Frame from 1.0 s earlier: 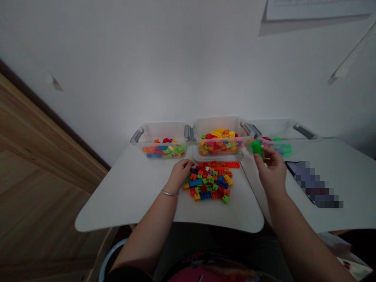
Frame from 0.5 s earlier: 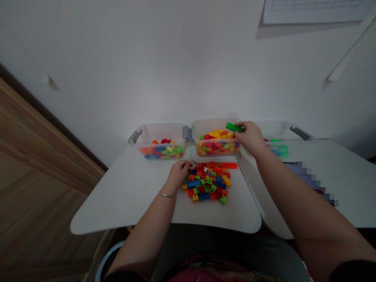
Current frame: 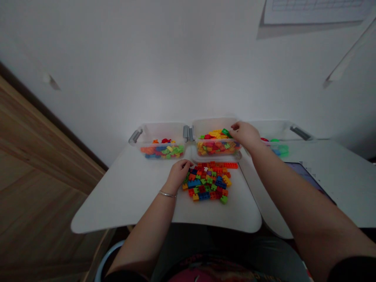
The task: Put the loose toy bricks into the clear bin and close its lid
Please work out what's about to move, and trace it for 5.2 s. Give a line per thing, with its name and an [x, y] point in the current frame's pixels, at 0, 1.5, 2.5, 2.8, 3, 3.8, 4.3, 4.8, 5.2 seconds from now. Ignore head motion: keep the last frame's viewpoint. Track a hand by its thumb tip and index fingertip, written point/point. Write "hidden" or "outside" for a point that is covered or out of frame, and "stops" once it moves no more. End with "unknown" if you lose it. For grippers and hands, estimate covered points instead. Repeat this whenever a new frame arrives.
small red toy brick: hidden [184, 169] [184, 165] [186, 162] [194, 146] hidden hidden hidden hidden
left hand: [189, 163]/[193, 167] [178, 168]/[185, 164] [182, 169]/[189, 166] [186, 164]/[189, 161] [192, 149]/[193, 144] [201, 132]/[202, 132] [181, 158]/[185, 158] [177, 180]/[178, 176] [180, 176]/[182, 176]
right hand: [230, 132]/[232, 129] [234, 171]/[232, 166] [237, 169]/[235, 165] stops

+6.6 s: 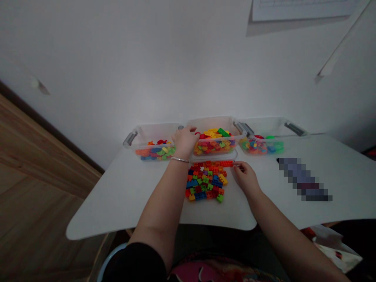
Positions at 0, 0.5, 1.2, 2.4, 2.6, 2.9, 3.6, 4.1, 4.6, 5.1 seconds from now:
left hand: [198, 134]/[196, 129] [211, 145]/[212, 145] [208, 164]/[210, 161] [194, 131]/[192, 127] [195, 131]/[192, 126] [195, 131]/[192, 125] [198, 165]/[201, 165] [194, 162]/[195, 161] [190, 159]/[189, 161] [194, 162]/[192, 160]

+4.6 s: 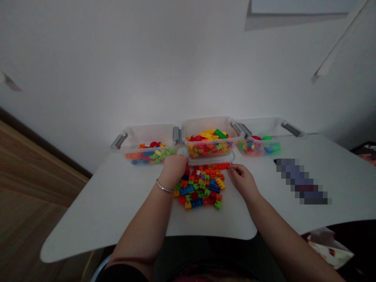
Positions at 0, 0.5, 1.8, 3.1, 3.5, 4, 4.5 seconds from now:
small orange toy brick: [187, 171] hidden [189, 130] hidden hidden hidden hidden
left hand: [185, 164]/[184, 166] [189, 166]/[187, 165] [186, 134]/[182, 126] [195, 169]/[199, 169] [188, 168]/[191, 168] stops

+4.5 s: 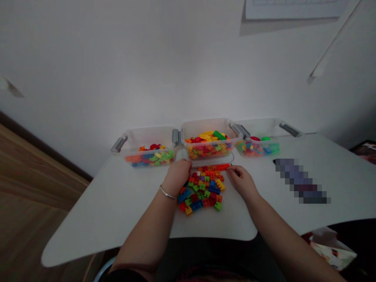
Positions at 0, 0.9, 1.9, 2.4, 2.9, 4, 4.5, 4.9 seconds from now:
small red toy brick: hidden hidden hidden hidden hidden [192, 179] [192, 175] [191, 157]
left hand: [187, 170]/[189, 170] [192, 144]/[190, 139] [182, 153]/[186, 152] [182, 158]/[185, 157] [182, 158]/[185, 157] [198, 188]/[200, 179] [200, 182]/[199, 175] [194, 160]/[192, 153]
right hand: [230, 170]/[227, 170] [230, 171]/[227, 170] [225, 178]/[220, 173] [206, 196]/[198, 186] [193, 205]/[186, 199] [224, 175]/[223, 167] [228, 173]/[228, 164] [227, 173]/[227, 165]

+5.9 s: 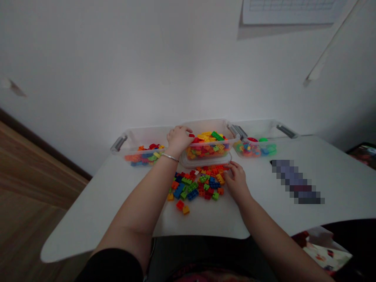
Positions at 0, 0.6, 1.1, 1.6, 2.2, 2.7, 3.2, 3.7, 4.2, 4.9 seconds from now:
small dark blue toy brick: [179, 177] [179, 177] [175, 174] [175, 169] [175, 140] [186, 136] [189, 139] stops
small lime green toy brick: hidden [168, 189] [168, 189] [168, 189] [168, 189] [168, 189] [168, 189] [168, 189] [168, 184] [168, 179]
left hand: [193, 138]/[190, 133] [174, 147]/[178, 145] [170, 174]/[177, 170] [174, 171]/[177, 166] [177, 145]/[174, 138] [187, 138]/[185, 135] [183, 136]/[182, 125] [171, 163]/[171, 159] [168, 187]/[171, 178] [170, 183]/[173, 176]

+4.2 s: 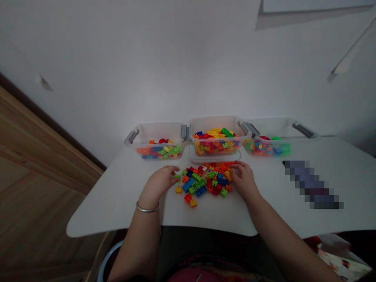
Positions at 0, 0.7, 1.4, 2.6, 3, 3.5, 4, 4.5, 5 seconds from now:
small lime green toy brick: [177, 176] [177, 172] [195, 125] hidden [195, 130] stops
small lime green toy brick: [185, 172] [185, 172] [185, 172] [185, 172] [185, 172] [185, 172] [186, 170] [185, 168] [195, 159]
left hand: [178, 179]/[180, 171] [179, 175]/[182, 169] [196, 130]/[191, 123] [195, 125]/[199, 119] [185, 153]/[187, 147] [186, 173]/[192, 169] [182, 172]/[191, 167] [184, 171]/[188, 167] [192, 162]/[193, 156]

